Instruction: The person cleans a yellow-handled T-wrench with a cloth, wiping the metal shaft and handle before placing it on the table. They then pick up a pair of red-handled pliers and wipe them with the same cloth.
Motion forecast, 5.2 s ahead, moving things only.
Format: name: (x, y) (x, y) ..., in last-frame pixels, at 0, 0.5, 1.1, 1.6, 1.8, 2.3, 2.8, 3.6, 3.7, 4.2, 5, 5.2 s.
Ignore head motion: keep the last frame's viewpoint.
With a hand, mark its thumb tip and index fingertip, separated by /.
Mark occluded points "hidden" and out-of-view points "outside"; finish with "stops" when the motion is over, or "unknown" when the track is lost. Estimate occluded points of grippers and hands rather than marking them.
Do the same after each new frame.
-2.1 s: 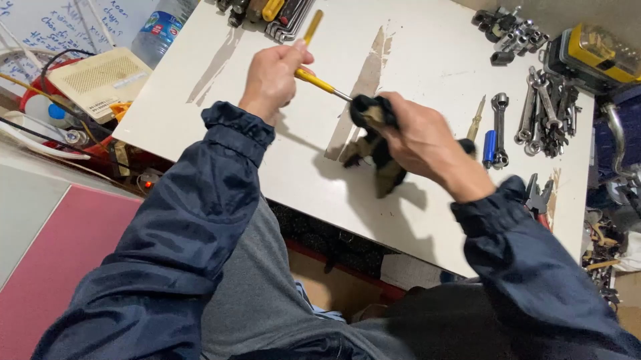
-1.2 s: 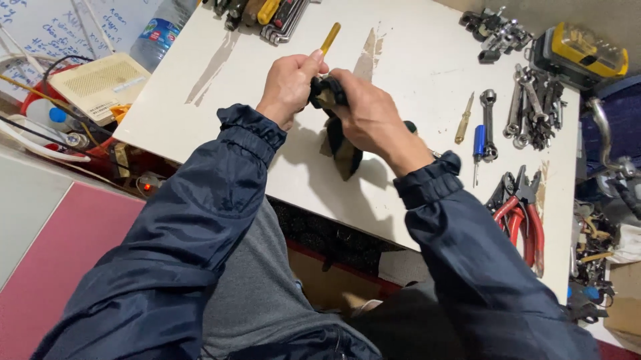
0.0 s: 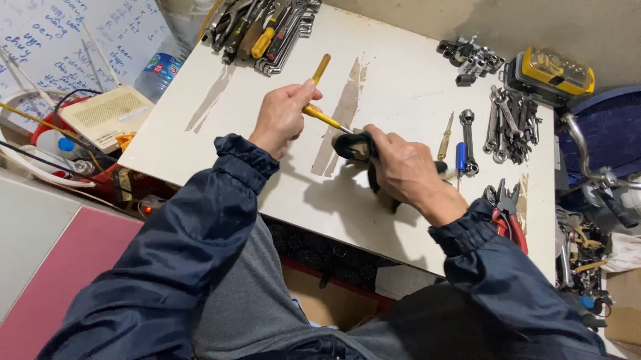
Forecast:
yellow-handled T-wrench: (332, 122) (324, 115) (312, 102) (319, 120) (321, 118) (331, 120) (328, 109) (308, 106) (305, 104) (311, 131) (308, 134) (317, 129)
black and khaki cloth: (363, 155) (341, 145) (410, 169) (395, 176) (401, 191) (425, 161) (404, 131) (430, 152) (437, 156) (448, 119) (506, 99) (469, 104)
left hand: (310, 82)/(318, 97) (325, 83)/(325, 102) (283, 49)/(297, 65) (291, 80)/(302, 87) (294, 72)/(307, 76) (306, 104)/(311, 105) (298, 92)/(305, 96) (272, 88)/(280, 89) (268, 86)/(278, 86) (279, 109)/(287, 131) (289, 131)/(304, 137) (293, 122)/(307, 131)
right hand: (375, 156)/(367, 131) (356, 145)/(345, 114) (395, 165)/(391, 146) (408, 180)/(398, 154) (402, 180)/(399, 168) (426, 143)/(421, 133) (400, 129)/(405, 101) (440, 153)/(435, 135) (439, 135)/(436, 129) (465, 91)/(452, 91) (575, 83)/(561, 74) (480, 89)/(492, 83)

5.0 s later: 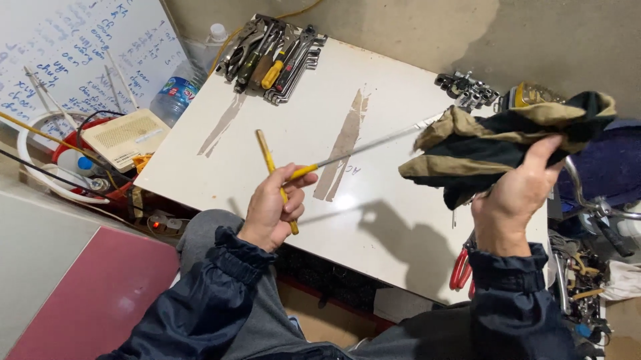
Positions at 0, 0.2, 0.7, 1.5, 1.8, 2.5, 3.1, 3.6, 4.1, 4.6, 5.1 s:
yellow-handled T-wrench: (312, 168) (321, 164) (336, 170) (326, 158) (321, 159) (328, 163) (313, 154) (315, 157) (311, 154) (304, 155) (327, 173)
black and khaki cloth: (493, 145) (459, 148) (371, 176) (378, 178) (423, 173) (347, 184) (404, 183) (419, 193) (378, 211) (406, 202) (348, 189)
left hand: (295, 165)/(308, 171) (300, 158)/(311, 165) (324, 161)/(331, 170) (307, 151)/(318, 158) (304, 150)/(314, 158) (319, 153)/(326, 166) (297, 145)/(305, 153) (298, 148)/(306, 155) (294, 146)/(302, 153) (287, 145)/(296, 155) (317, 158)/(323, 175)
right hand: (552, 138)/(542, 125) (468, 136)/(480, 130) (398, 173)/(383, 154) (394, 172)/(389, 148) (430, 148)/(448, 150) (364, 183)/(358, 160) (413, 173)/(425, 176) (444, 161)/(455, 162) (377, 209)/(395, 187) (399, 198)/(408, 180) (360, 196)/(348, 170)

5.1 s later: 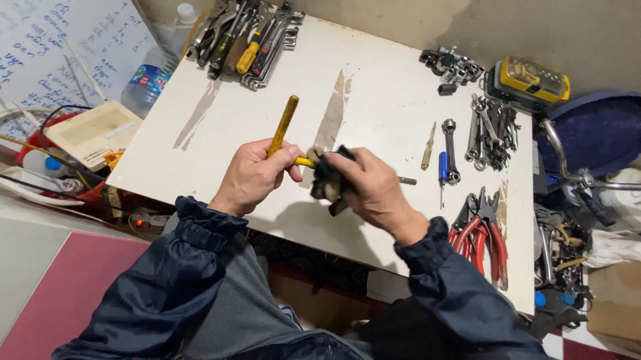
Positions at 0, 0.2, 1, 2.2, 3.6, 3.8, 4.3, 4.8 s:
yellow-handled T-wrench: (307, 162) (295, 160) (293, 162) (285, 158) (287, 160) (285, 159) (282, 165) (288, 172)
black and khaki cloth: (332, 177) (363, 181) (364, 198) (376, 189) (398, 195) (400, 188) (380, 226) (372, 213)
left hand: (296, 147)/(303, 165) (275, 145)/(285, 156) (263, 130)/(275, 151) (253, 127)/(266, 145) (254, 131)/(267, 141) (253, 132)/(266, 146) (247, 133)/(265, 138) (260, 150)/(273, 151)
right hand: (345, 184)/(330, 157) (380, 184)/(364, 164) (380, 205)/(361, 177) (399, 203)/(380, 174) (411, 193)/(398, 174) (413, 196)/(405, 165) (386, 213)/(375, 200) (395, 217)/(374, 194)

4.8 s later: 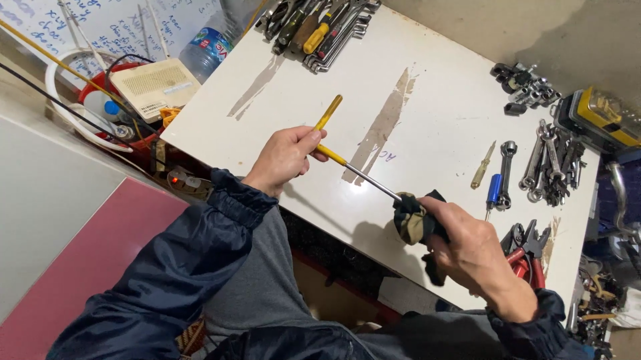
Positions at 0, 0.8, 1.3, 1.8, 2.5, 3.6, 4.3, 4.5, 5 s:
yellow-handled T-wrench: (340, 161) (359, 171) (353, 162) (347, 154) (337, 163) (386, 167) (382, 158) (379, 157) (372, 155)
black and khaki cloth: (417, 220) (371, 200) (420, 225) (434, 219) (404, 231) (436, 136) (442, 137) (394, 143) (420, 136)
left hand: (319, 133)/(329, 136) (353, 156)/(363, 148) (327, 127)/(338, 120) (318, 121)/(331, 124) (314, 129)/(326, 129) (369, 159)/(378, 158) (384, 170)/(384, 178) (384, 178)/(385, 181) (377, 164)/(381, 169)
right hand: (439, 230)/(425, 202) (377, 208)/(371, 172) (426, 230)/(411, 201) (450, 229)/(446, 201) (423, 231)/(416, 214) (448, 150)/(479, 111) (465, 121)/(466, 101) (405, 159)/(391, 127) (420, 122)/(431, 105)

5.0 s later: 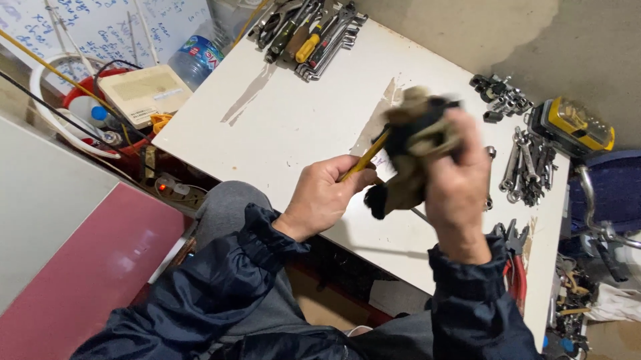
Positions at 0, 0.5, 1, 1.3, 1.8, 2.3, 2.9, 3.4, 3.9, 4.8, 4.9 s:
yellow-handled T-wrench: (368, 160) (369, 162) (375, 166) (378, 168) (367, 179) (365, 170) (362, 158) (374, 164) (371, 170) (346, 176) (347, 184)
black and khaki cloth: (415, 142) (427, 141) (397, 136) (415, 126) (399, 137) (401, 132) (412, 141) (396, 194) (398, 195) (421, 233) (424, 246)
left hand: (373, 169)/(376, 174) (375, 172)/(379, 173) (392, 175)/(395, 191) (387, 172)/(389, 177) (387, 169)/(390, 179) (380, 176)/(390, 180) (375, 160)/(381, 159) (346, 151)/(351, 147) (341, 157)/(347, 156) (316, 162)/(327, 157) (316, 174)/(330, 165)
right hand: (414, 129)/(424, 113) (455, 110)/(462, 97) (411, 129)/(426, 91) (438, 98)/(446, 77) (404, 120)/(426, 95) (407, 121)/(417, 101) (426, 118)/(434, 101) (413, 199)/(406, 153) (411, 211)/(399, 167) (439, 237)/(408, 196) (458, 251)/(404, 204)

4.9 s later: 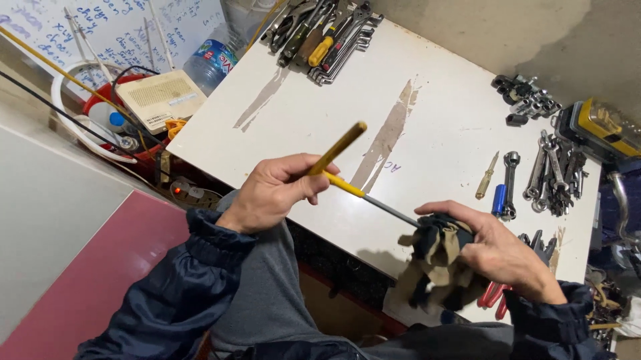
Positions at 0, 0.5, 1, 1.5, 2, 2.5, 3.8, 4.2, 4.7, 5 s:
yellow-handled T-wrench: (358, 192) (347, 202) (311, 160) (300, 64) (289, 51) (330, 44) (295, 44) (296, 45) (299, 43) (300, 41)
black and khaki cloth: (439, 256) (438, 228) (488, 236) (456, 239) (443, 239) (440, 241) (433, 240) stops
left hand: (325, 181)/(340, 172) (325, 191)/(330, 203) (283, 160)/(300, 166) (282, 71)/(289, 75) (277, 59)/(283, 61) (305, 58)/(310, 64) (283, 42)/(288, 51) (283, 43)/(291, 54) (292, 44)/(290, 62) (295, 43)/(291, 61)
right hand: (475, 262)/(418, 211) (428, 232)/(437, 200) (505, 250)/(516, 209) (467, 245)/(466, 211) (459, 257)/(448, 216) (454, 260)/(445, 220) (440, 260)/(433, 220) stops

